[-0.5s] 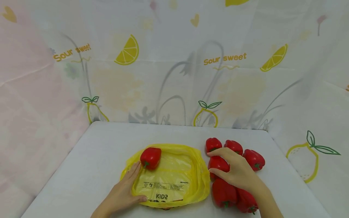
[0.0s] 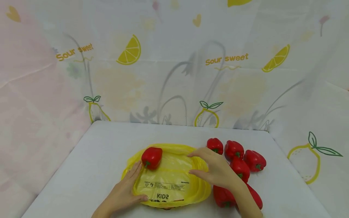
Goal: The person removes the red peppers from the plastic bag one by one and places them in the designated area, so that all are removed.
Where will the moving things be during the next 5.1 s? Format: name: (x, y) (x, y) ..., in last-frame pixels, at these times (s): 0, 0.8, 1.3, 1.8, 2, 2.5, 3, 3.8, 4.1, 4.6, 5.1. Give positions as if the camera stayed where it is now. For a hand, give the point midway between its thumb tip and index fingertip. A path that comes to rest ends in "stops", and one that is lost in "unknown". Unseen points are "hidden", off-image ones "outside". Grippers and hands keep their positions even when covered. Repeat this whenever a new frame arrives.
red bell pepper: (152, 157) (152, 157) (152, 157) (151, 158) (151, 158) (151, 158) (156, 165) (167, 155) (176, 153) (197, 153) (213, 157)
right hand: (186, 166) (167, 164) (158, 164) (149, 158) (148, 156) (143, 158) (147, 165) (159, 156) (168, 155) (190, 156) (207, 160)

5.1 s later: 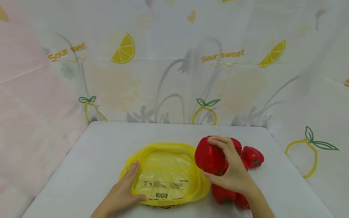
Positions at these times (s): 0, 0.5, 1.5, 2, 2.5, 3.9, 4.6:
red bell pepper: (210, 156) (232, 159) (263, 169) (265, 181) (263, 182) (259, 180) (258, 180)
right hand: (204, 158) (227, 161) (256, 169) (256, 177) (252, 180) (251, 173) (242, 168)

